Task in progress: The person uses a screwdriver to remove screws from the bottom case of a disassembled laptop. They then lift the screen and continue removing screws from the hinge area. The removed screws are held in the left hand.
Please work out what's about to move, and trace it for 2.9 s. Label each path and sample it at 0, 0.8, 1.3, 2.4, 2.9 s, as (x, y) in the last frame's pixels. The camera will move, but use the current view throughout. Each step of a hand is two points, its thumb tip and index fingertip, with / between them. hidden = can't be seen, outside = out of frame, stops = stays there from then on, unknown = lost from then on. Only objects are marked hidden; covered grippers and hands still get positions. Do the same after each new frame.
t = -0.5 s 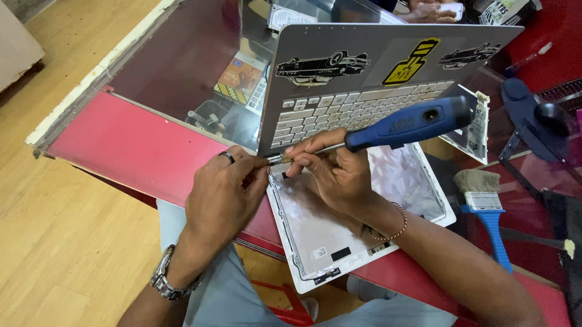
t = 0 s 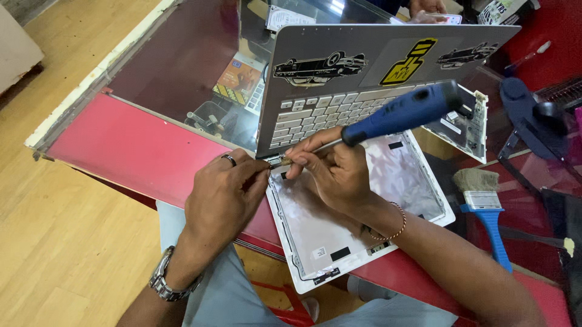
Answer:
blue-handled screwdriver: (368, 128) (372, 130) (369, 132) (350, 128) (342, 129)
right hand: (297, 153)/(306, 148) (299, 154)/(308, 150) (296, 155)/(305, 151) (290, 150)/(292, 150) (285, 151)/(290, 150)

